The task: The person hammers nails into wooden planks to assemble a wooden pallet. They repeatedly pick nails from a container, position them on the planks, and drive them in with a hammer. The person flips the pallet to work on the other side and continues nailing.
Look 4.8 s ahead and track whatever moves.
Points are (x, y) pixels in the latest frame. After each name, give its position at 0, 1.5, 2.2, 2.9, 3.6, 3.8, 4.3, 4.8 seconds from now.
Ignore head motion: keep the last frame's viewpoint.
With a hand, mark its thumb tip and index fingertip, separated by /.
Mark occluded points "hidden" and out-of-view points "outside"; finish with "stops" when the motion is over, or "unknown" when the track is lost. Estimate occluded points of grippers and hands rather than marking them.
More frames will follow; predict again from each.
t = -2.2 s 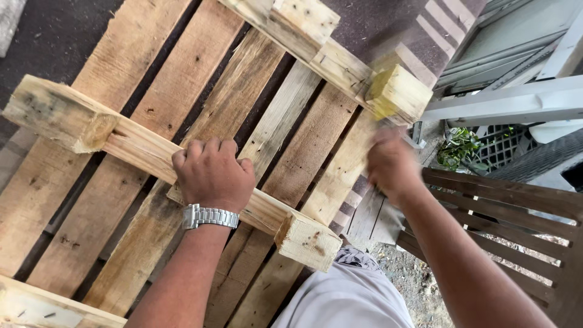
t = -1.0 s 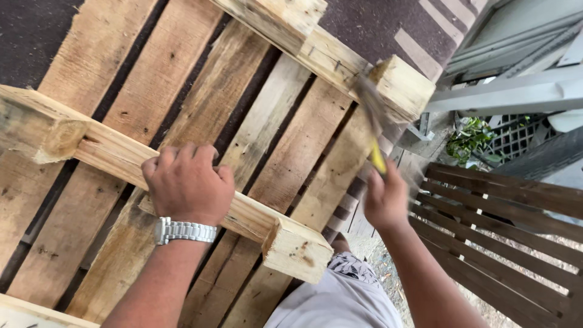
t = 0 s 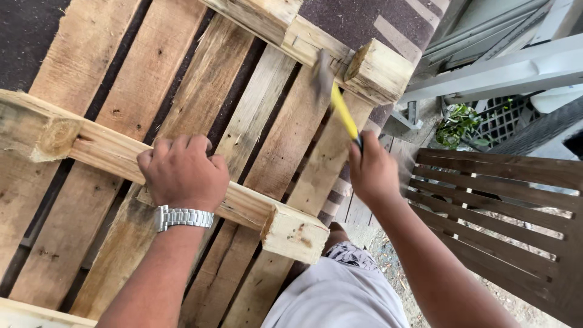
claw hammer with yellow and black handle: (347, 118) (345, 93) (333, 93) outside outside (223, 27) (166, 34) (213, 6)
right hand: (347, 135)/(359, 140) (345, 112)/(336, 133) (340, 122)/(334, 142) outside (247, 30)/(253, 38) (241, 59)/(252, 61) (191, 50)/(205, 40) (229, 42)/(245, 45)

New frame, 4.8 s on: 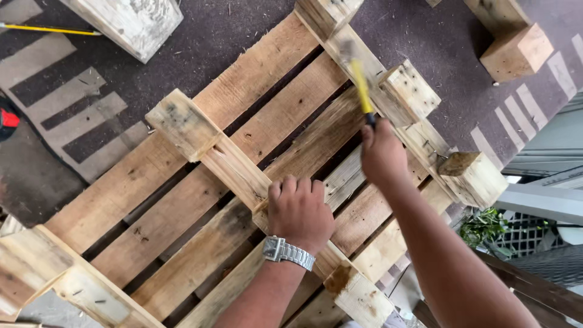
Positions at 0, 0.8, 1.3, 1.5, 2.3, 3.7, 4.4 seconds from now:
claw hammer with yellow and black handle: (364, 96) (441, 51) (367, 75) (434, 62) outside (422, 27) (379, 97)
left hand: (313, 198)/(310, 194) (320, 199)/(315, 194) (319, 200)/(315, 190) (320, 199)/(318, 194) (326, 195)/(322, 193) (334, 195)/(330, 199) (329, 191)/(328, 186)
right hand: (367, 127)/(374, 131) (412, 72)/(397, 86) (373, 111)/(366, 117) (387, 106)/(379, 111) (552, 3)/(534, 18) (431, 53)/(419, 71) (381, 115)/(372, 127)

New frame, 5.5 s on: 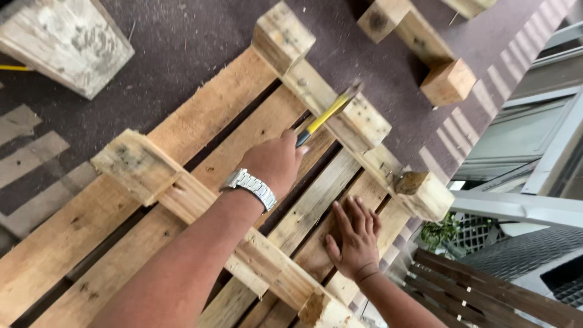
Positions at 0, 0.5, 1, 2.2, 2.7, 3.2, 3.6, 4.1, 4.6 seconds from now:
claw hammer with yellow and black handle: (321, 120) (296, 124) (426, 272) outside outside (375, 292) (298, 255) (300, 266) (416, 290)
wooden pallet: (251, 246) (251, 246) (251, 246) outside outside outside outside (63, 300) (244, 223)
left hand: (304, 144)/(289, 145) (276, 163)/(264, 170) outside outside unknown
right hand: (328, 239)/(338, 204) (324, 240)/(333, 205) (397, 287)/(395, 289) outside outside (364, 301)/(355, 301) (282, 254)/(266, 247) (281, 258)/(272, 263) (401, 298)/(391, 288)

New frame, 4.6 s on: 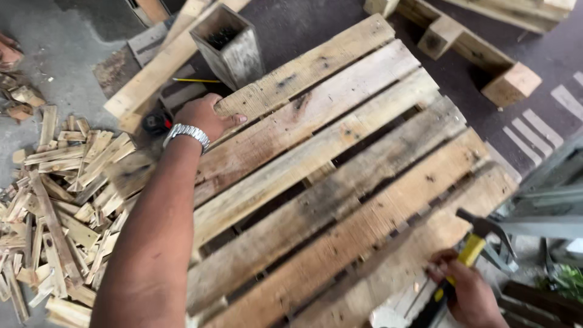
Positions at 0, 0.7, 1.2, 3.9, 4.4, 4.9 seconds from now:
claw hammer with yellow and black handle: (465, 260) (466, 322) (420, 326) hidden (202, 266) (200, 269)
wooden pallet: (310, 178) (340, 199) (313, 193) stops
left hand: (248, 122)/(216, 97) outside outside unknown
right hand: (448, 266)/(438, 257) outside/(452, 327) outside unknown

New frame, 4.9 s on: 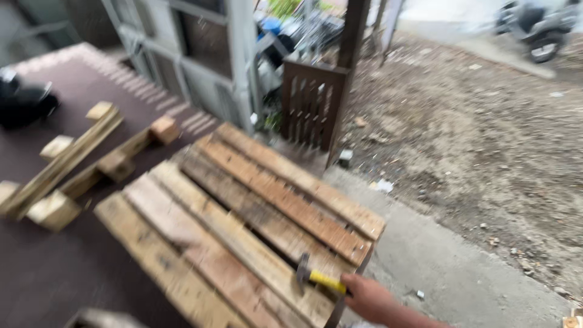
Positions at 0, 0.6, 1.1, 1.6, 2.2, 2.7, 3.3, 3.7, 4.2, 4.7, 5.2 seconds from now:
claw hammer with yellow and black handle: (330, 283) (330, 282) (330, 281) (330, 281) (330, 280) (334, 274) (336, 275) (356, 279) (346, 255) (343, 220) (326, 189)
handful of dark nails: hidden hidden hidden hidden outside outside (144, 305) (184, 267) (224, 229) (256, 198) (266, 187)
left hand: (115, 316)/(103, 319) outside outside outside outside outside (140, 309)/(148, 306) (164, 291)/(150, 291) (160, 313)/(158, 308) (262, 190)/(259, 190) (270, 184)/(268, 184)
right hand: (345, 299)/(344, 286) (344, 295)/(348, 290) (344, 296)/(349, 289) (342, 297)/(348, 291) (344, 296)/(348, 287) (347, 288)/(346, 275) (351, 290)/(353, 280) (374, 297)/(370, 282) (364, 270)/(369, 270) (362, 230)/(366, 231) (343, 198)/(344, 199)

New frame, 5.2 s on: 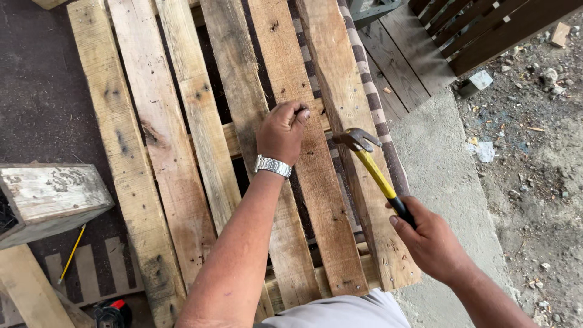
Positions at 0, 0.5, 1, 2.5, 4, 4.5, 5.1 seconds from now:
claw hammer with yellow and black handle: (380, 179) (380, 142) (398, 131) (387, 123) (356, 144) (375, 132) (336, 135)
handful of dark nails: (298, 112) (306, 114) hidden (248, 183) (288, 116) (288, 117) (244, 166)
left hand: (307, 112)/(304, 110) (310, 114)/(307, 114) (308, 139)/(292, 119) (238, 172)/(243, 169) (295, 116)/(292, 113) (295, 116)/(292, 117) (235, 157)/(239, 150)
right hand: (389, 217)/(392, 212) (390, 181)/(394, 166) (398, 169)/(401, 158) (386, 161)/(396, 164) (368, 176)/(380, 184) (371, 169)/(377, 171) (361, 163)/(368, 169)

